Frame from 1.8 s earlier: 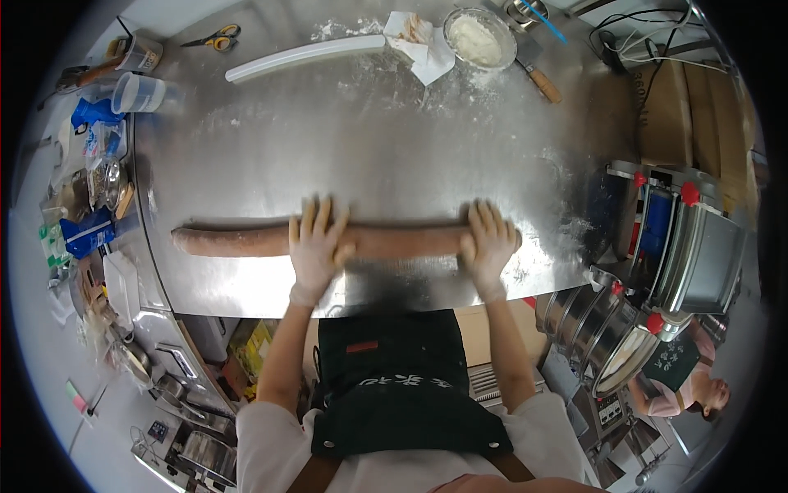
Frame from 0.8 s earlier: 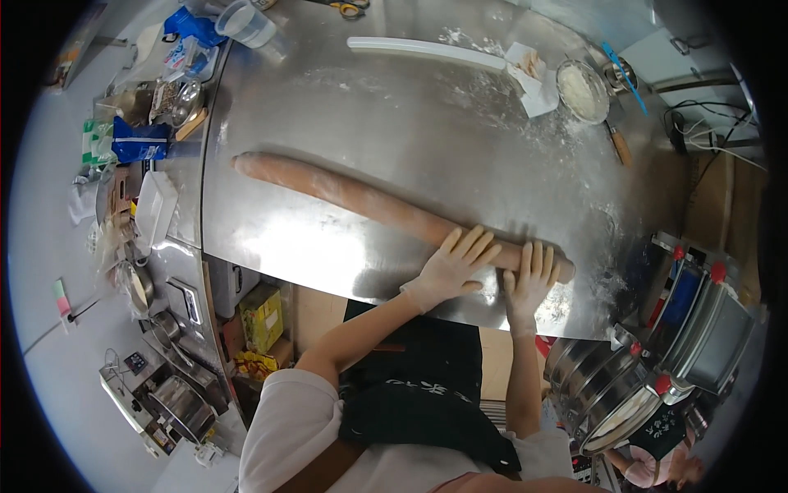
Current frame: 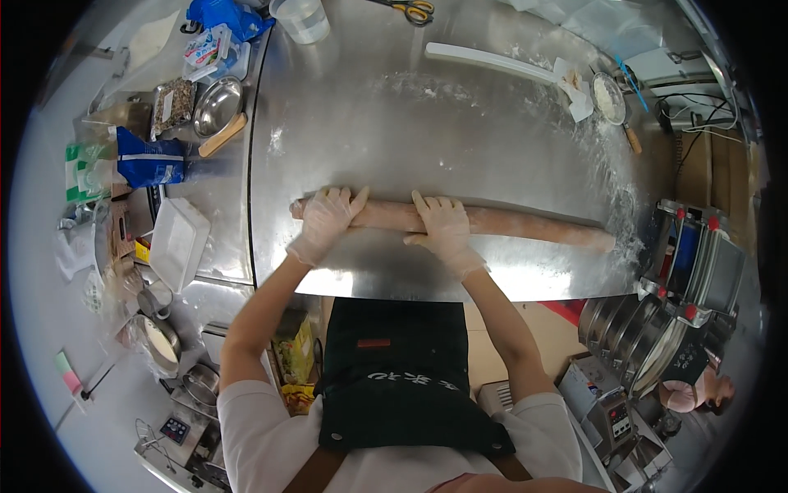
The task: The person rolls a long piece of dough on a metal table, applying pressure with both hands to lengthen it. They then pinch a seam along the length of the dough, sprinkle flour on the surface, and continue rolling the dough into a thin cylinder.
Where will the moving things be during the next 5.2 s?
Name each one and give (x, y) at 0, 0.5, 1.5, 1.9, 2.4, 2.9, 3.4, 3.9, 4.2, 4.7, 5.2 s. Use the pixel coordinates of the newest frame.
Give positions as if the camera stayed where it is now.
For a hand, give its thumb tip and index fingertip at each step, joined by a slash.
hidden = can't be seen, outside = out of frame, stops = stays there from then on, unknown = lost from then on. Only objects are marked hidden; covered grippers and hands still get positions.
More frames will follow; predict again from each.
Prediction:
long brown dough roll: (474, 221) (473, 206) (471, 219) (464, 206) (466, 203) (474, 231) (472, 235) (471, 229) (472, 227) (473, 215) (475, 212)
left hand: (355, 226)/(363, 186) (384, 190)/(355, 148) (332, 239)/(338, 194) (379, 167)/(365, 144) (370, 172)/(359, 144) (392, 238)/(382, 205) (373, 234)/(365, 203) (367, 215)/(353, 184) (404, 241)/(396, 205) (385, 201)/(376, 171) (416, 175)/(388, 142)
right hand: (408, 237)/(416, 195) (460, 181)/(478, 157) (389, 242)/(392, 197) (378, 167)/(390, 147) (371, 177)/(381, 151) (406, 240)/(420, 207) (417, 241)/(433, 210) (444, 239)/(456, 208) (466, 238)/(479, 206) (475, 212)/(489, 184) (539, 186)/(555, 166)

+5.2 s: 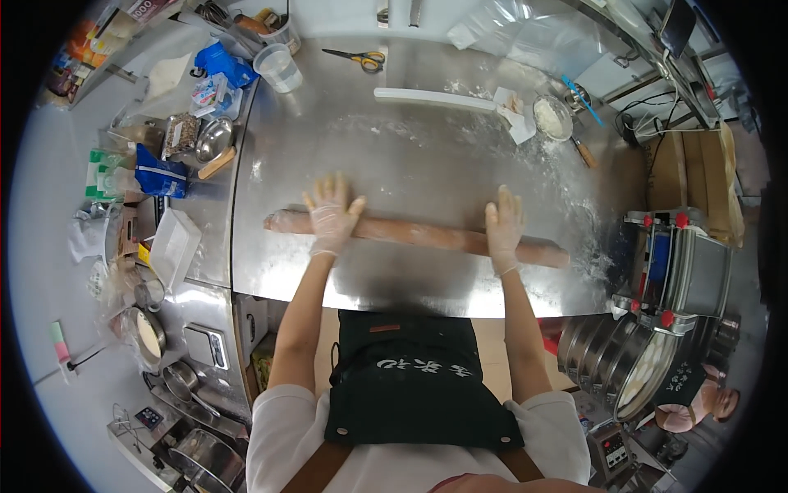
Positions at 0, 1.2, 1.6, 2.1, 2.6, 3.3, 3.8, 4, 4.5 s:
long brown dough roll: (421, 234) (434, 235) (433, 233) (439, 224) (438, 225) (435, 235) (432, 243) (440, 235) (437, 230)
left hand: (367, 202)/(345, 174) (492, 238)/(482, 200) (511, 233)/(501, 199) (511, 212)/(501, 183) (544, 228)/(540, 203) (502, 259)/(499, 227) (499, 278)/(495, 242) (504, 240)/(497, 201) (526, 249)/(530, 227)
right hand: (484, 208)/(500, 188) (511, 228)/(523, 206) (521, 229)/(530, 206) (537, 211)/(542, 194) (552, 209)/(551, 198) (524, 250)/(533, 227) (528, 264)/(539, 241) (534, 228)/(544, 208) (548, 253)/(547, 223)

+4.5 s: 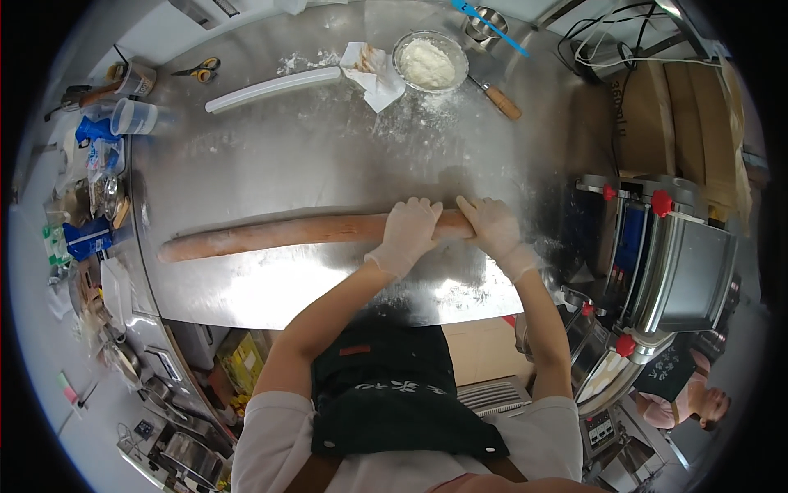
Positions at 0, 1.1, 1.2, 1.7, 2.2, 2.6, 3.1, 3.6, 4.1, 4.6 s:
long brown dough roll: (310, 230) (303, 235) (305, 247) (307, 223) (308, 232) (309, 238) (315, 234) (307, 240) (299, 233) (305, 247)
left hand: (431, 234)/(434, 206) (431, 252)/(432, 217) (432, 260)/(434, 226) (398, 179)/(379, 149) (402, 197)/(388, 165) (406, 210)/(388, 173) (434, 249)/(434, 206) (404, 255)/(399, 216) (394, 227)/(390, 193) (325, 227)/(310, 192)
right hand: (466, 235)/(459, 198) (431, 247)/(439, 217) (432, 254)/(443, 228) (412, 171)/(431, 144) (422, 193)/(438, 164) (435, 207)/(448, 177) (460, 244)/(460, 202) (419, 240)/(433, 206) (435, 212)/(446, 182) (426, 221)/(441, 189)

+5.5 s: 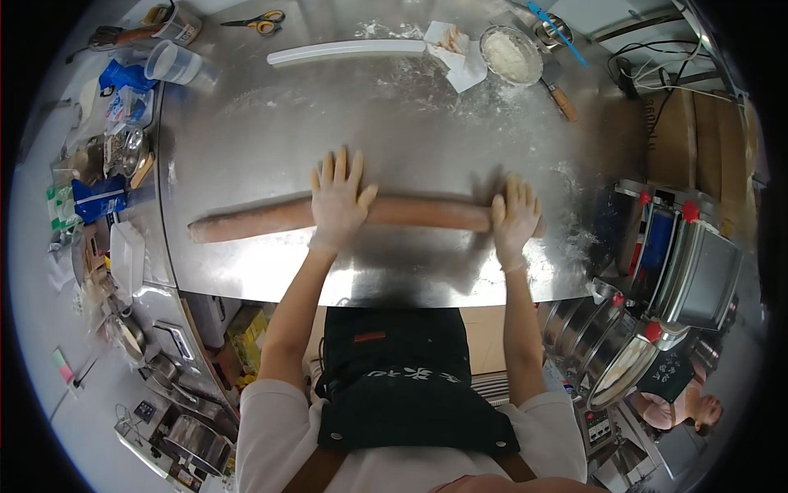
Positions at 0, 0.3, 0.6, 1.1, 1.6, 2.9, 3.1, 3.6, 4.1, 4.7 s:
long brown dough roll: (359, 210) (354, 206) (351, 208) (351, 216) (353, 227) (335, 229) (329, 227) (349, 215) (367, 219) (348, 251)
left hand: (370, 191)/(360, 157) (315, 224)/(305, 178) (321, 233)/(307, 181) (312, 240)/(298, 194) (238, 245)/(236, 210) (240, 239)/(238, 199) (239, 239)/(227, 201) (244, 189)/(230, 158) (240, 181)/(230, 152) (269, 268)/(258, 234)
right hand: (497, 196)/(512, 176) (401, 227)/(420, 183) (324, 217)/(337, 178) (334, 233)/(340, 193) (276, 248)/(272, 205) (251, 240)/(259, 195) (241, 243)/(248, 204) (244, 187)/(255, 159) (246, 183)/(256, 157) (307, 269)/(312, 238)

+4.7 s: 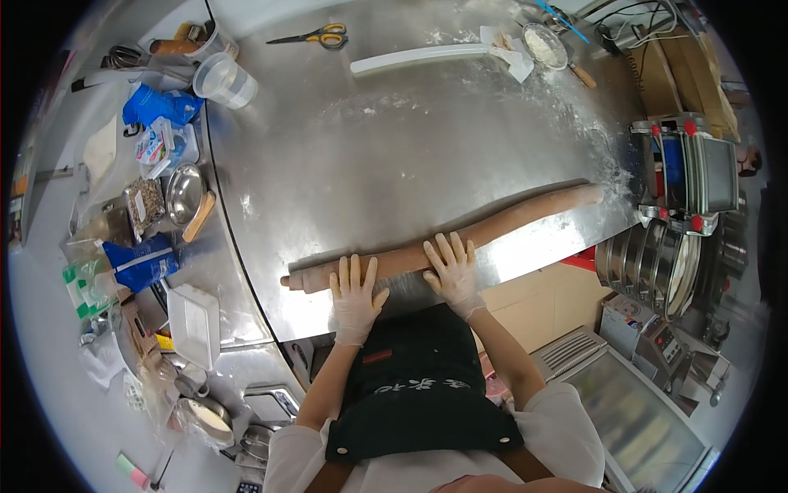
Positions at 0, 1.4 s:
long brown dough roll: (465, 239) (440, 204)
left hand: (385, 285)/(367, 252) (341, 225)/(315, 199)
right hand: (423, 273)/(425, 239) (340, 222)/(342, 194)

